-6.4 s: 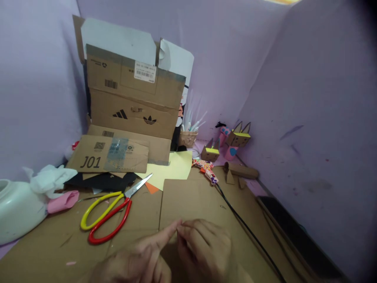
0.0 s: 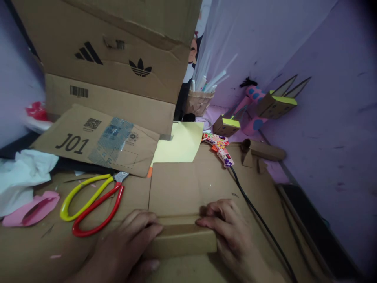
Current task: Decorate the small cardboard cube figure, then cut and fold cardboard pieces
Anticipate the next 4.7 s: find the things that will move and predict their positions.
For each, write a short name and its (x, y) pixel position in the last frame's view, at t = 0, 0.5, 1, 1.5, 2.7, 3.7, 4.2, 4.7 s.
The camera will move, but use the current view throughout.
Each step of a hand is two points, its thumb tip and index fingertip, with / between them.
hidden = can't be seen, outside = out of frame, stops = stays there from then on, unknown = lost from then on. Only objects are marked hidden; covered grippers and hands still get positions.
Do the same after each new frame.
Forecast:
plain rectangular cardboard sheet: (178, 208) (177, 207) (176, 205) (177, 213) (191, 227) (222, 276) (218, 254) (195, 212)
left hand: (154, 253)/(164, 230) (167, 183)/(169, 165) (172, 184)/(170, 163) (174, 194)/(176, 194) (175, 240)/(182, 213) unknown
right hand: (214, 224)/(198, 224) (213, 225)/(197, 225) (210, 245)/(189, 222) (204, 235)/(194, 227) (211, 221)/(210, 228) outside/(192, 262) unknown

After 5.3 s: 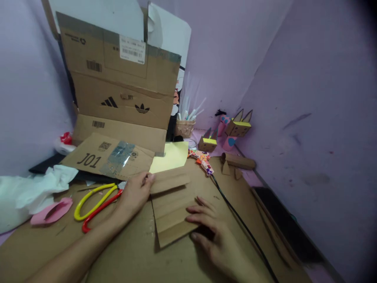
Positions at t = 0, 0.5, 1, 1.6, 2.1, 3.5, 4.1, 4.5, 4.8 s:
plain rectangular cardboard sheet: (173, 208) (174, 208) (168, 228) (177, 195) (177, 192) (177, 192) (178, 191) (178, 189) (178, 187)
left hand: (154, 175)/(155, 180) (154, 174)/(157, 173) (154, 175)/(155, 172) (152, 231)/(166, 225) (168, 234)/(173, 231) (170, 221)/(167, 227) (171, 229)/(179, 227) (167, 219)/(178, 221) (173, 215)/(178, 210)
right hand: (194, 230)/(188, 217) (200, 227)/(190, 230) unknown

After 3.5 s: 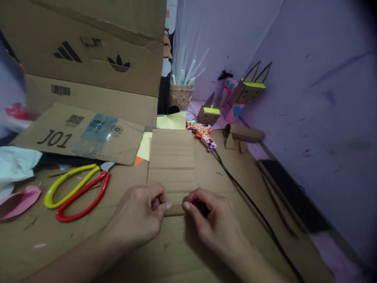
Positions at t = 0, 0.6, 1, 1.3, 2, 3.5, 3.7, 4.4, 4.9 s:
plain rectangular cardboard sheet: (172, 171) (173, 170) (173, 168) (173, 166) (165, 155) (170, 173) (170, 172) (168, 180) (167, 178)
left hand: (165, 204)/(162, 210) (166, 215)/(176, 210) (161, 202)/(175, 202) (168, 197)/(175, 191) (165, 177)/(168, 176) (163, 208)/(171, 206) (160, 207)/(168, 207) (162, 207)/(167, 218) (153, 211)/(168, 206)
right hand: (188, 206)/(186, 210) (187, 203)/(186, 207) (188, 200)/(182, 202) (185, 189)/(180, 192) unknown

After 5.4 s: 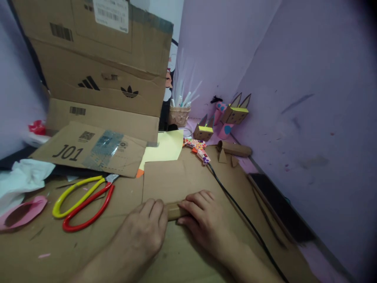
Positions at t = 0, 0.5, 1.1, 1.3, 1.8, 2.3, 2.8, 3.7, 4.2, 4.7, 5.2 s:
plain rectangular cardboard sheet: (166, 190) (163, 192) (158, 196) (160, 195) (161, 191) (162, 188) (161, 215) (163, 203) (163, 195) (162, 192) (162, 188)
left hand: (152, 221)/(165, 210) (149, 227)/(168, 218) (150, 201)/(150, 211) (151, 204)/(149, 216) (146, 215)/(154, 214) (152, 206)/(155, 207) (154, 210)/(148, 227) (154, 207)/(155, 208) (153, 200)/(155, 206) (153, 189)/(155, 194) (151, 184)/(154, 187)
right hand: (177, 219)/(178, 208) (178, 212)/(175, 209) (175, 206)/(174, 210) (174, 200)/(178, 206) (173, 210)/(167, 199) (171, 198)/(165, 197) (172, 211)/(167, 209) (165, 206)/(167, 196) (166, 197)/(168, 194) (168, 189)/(165, 177) (166, 178)/(162, 174)

